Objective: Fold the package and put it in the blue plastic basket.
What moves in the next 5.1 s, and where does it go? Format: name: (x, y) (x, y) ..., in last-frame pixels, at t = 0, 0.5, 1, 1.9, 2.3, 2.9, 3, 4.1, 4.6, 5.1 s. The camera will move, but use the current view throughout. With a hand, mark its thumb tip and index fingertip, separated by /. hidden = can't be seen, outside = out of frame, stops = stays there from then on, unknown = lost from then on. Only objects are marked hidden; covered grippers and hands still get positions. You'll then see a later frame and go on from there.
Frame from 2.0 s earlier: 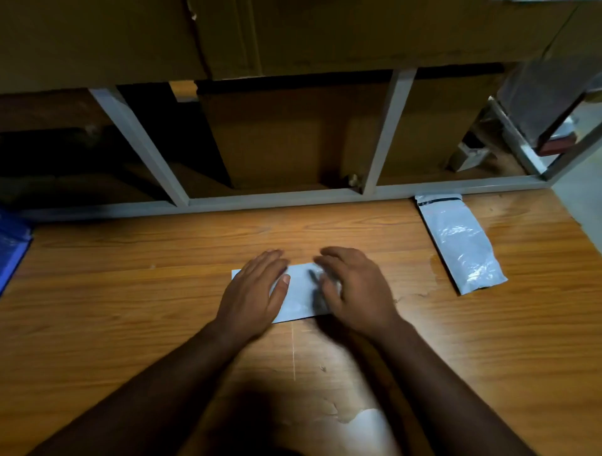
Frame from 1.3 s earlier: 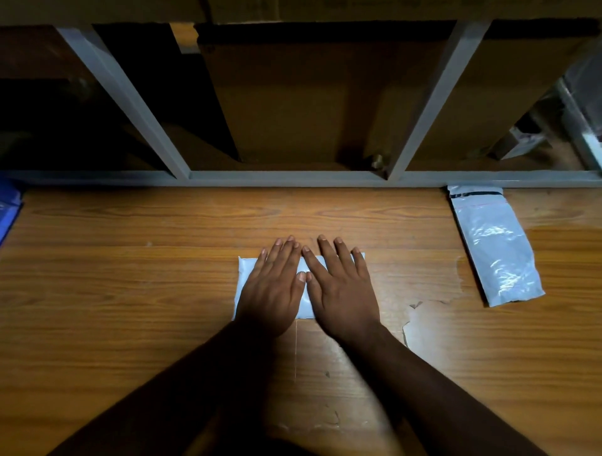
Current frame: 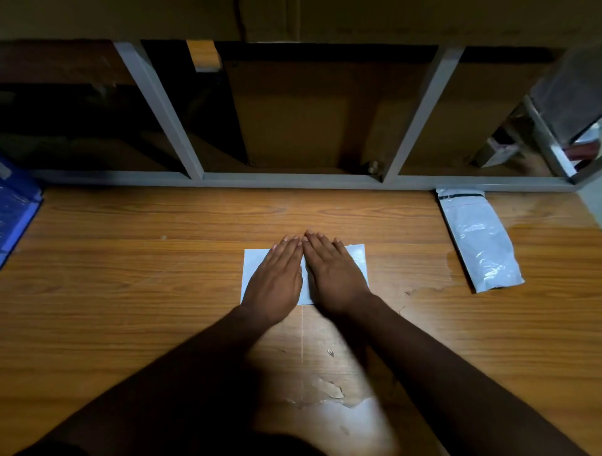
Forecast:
white plastic mailer package: (305, 275) (305, 275) (305, 275) (306, 263) (308, 263) (304, 261) (304, 262) (308, 287) (276, 300) (111, 286)
left hand: (297, 266)/(298, 243) (297, 268)/(298, 243) (279, 265)/(271, 239) (263, 281)/(265, 280) (296, 259)/(293, 237) (292, 260)/(271, 232) (291, 265)/(266, 234) (276, 259)/(271, 233) (259, 291)/(252, 280) (107, 265)/(112, 249)
right hand: (311, 266)/(307, 242) (310, 268)/(307, 241) (336, 261)/(337, 240) (350, 269)/(344, 260) (308, 257)/(309, 235) (315, 257)/(324, 232) (329, 258)/(338, 233) (336, 281)/(351, 250) (294, 293)/(306, 263) (149, 275)/(144, 254)

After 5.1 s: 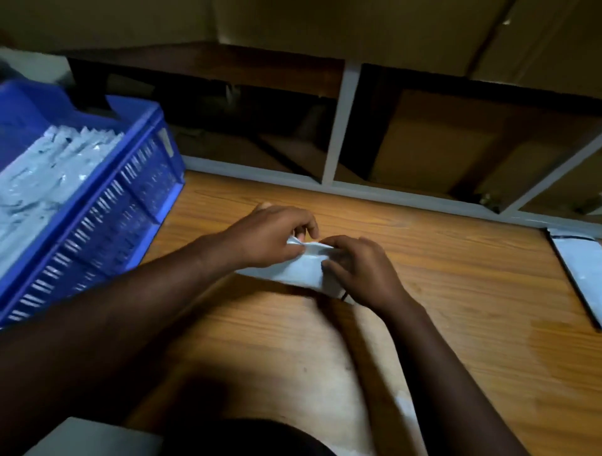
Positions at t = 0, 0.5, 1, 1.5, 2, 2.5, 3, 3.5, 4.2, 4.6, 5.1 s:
white plastic mailer package: (299, 269) (64, 185) outside outside outside outside (13, 286) (8, 286) outside outside hidden
left hand: (304, 250)/(317, 236) outside outside/(52, 231) outside/(72, 252) (4, 281)/(64, 264) (15, 267)/(69, 249) (54, 250)/(97, 250) (53, 251)/(80, 248) (57, 251)/(71, 254) outside (177, 208)/(194, 208)
right hand: (328, 265)/(321, 245) (98, 191)/(104, 158) (34, 211)/(17, 195) outside outside/(23, 260) (0, 293)/(29, 267) (2, 306)/(34, 299) outside outside outside (224, 247)/(204, 234)

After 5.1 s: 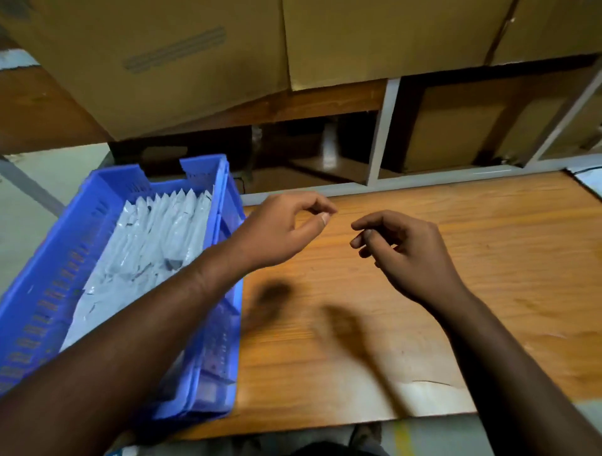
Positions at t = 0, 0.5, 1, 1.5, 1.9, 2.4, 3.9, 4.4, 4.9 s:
white plastic mailer package: (591, 181) (591, 181) (591, 181) outside (549, 218) (485, 256) (479, 260) stops
left hand: (325, 215)/(334, 212) (420, 214)/(427, 210) (559, 216)/(569, 211) outside (551, 201)/(557, 190) (496, 248)/(463, 238) (480, 244)/(467, 228) stops
right hand: (372, 233)/(355, 227) (468, 244)/(456, 239) (601, 218)/(590, 211) outside (574, 235)/(568, 217) (510, 243)/(493, 232) (485, 244)/(473, 228) stops

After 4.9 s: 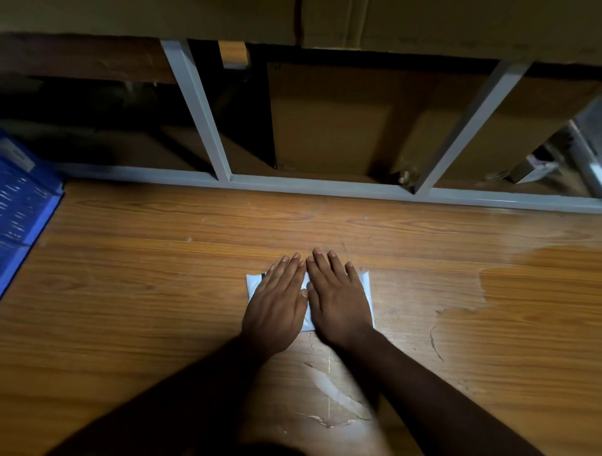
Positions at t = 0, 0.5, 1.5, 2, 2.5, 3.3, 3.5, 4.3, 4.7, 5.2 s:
white plastic mailer package: (309, 302) (308, 299) (297, 301) (300, 306) (302, 310) (312, 271) (308, 290) (308, 284) (307, 283) (304, 287)
left hand: (302, 288)/(300, 263) (297, 292)/(284, 260) (284, 289)/(281, 264) (289, 297)/(279, 262) (283, 292)/(276, 260) (253, 270)/(262, 255) (255, 302)/(263, 297) (294, 276)/(293, 252) (292, 276)/(291, 252) (290, 284)/(272, 253)
right hand: (311, 286)/(312, 262) (334, 289)/(340, 261) (295, 291)/(299, 263) (309, 296)/(319, 264) (327, 290)/(328, 265) (369, 270)/(365, 263) (355, 309)/(350, 303) (305, 270)/(309, 245) (302, 272)/(304, 245) (327, 277)/(334, 248)

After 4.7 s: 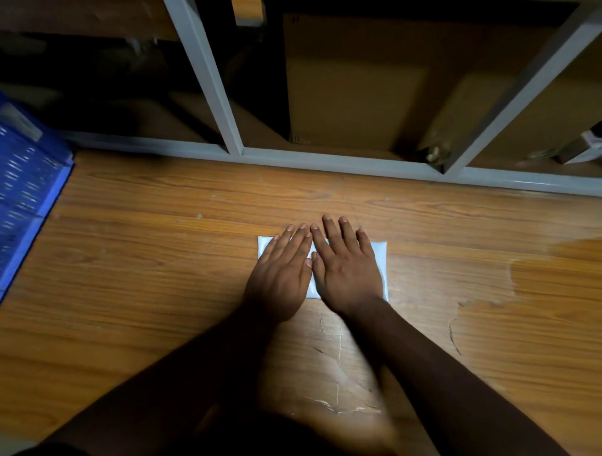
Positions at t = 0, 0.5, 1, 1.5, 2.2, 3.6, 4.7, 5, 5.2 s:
white plastic mailer package: (321, 269) (318, 270) (326, 271) (324, 271) (322, 271) (323, 262) (322, 260) (316, 273) (292, 288)
left hand: (306, 259)/(306, 234) (303, 268)/(285, 234) (301, 263)/(290, 230) (313, 269)/(315, 242) (308, 273)/(294, 238) (272, 287)/(275, 281) (306, 271)/(291, 234) (302, 277)/(290, 238) (271, 275)/(265, 240)
right hand: (317, 255)/(319, 227) (342, 262)/(351, 231) (357, 255)/(366, 231) (327, 271)/(329, 244) (347, 267)/(354, 239) (386, 288)/(374, 280) (354, 256)/(359, 229) (344, 278)/(360, 251) (317, 296)/(336, 258)

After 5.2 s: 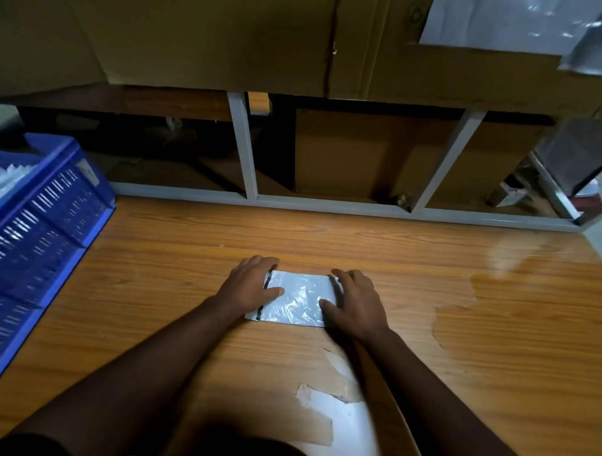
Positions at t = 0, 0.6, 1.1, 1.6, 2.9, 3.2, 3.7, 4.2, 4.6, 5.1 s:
white plastic mailer package: (301, 299) (150, 284) (76, 294) (32, 293) outside outside outside outside outside outside
left hand: (284, 289)/(278, 262) (124, 240)/(134, 209) outside outside outside outside outside outside/(20, 276) outside/(15, 276) outside/(15, 277)
right hand: (324, 301)/(336, 274) (166, 273)/(170, 278) (87, 287)/(88, 282) (46, 281)/(44, 279) outside outside outside outside outside outside

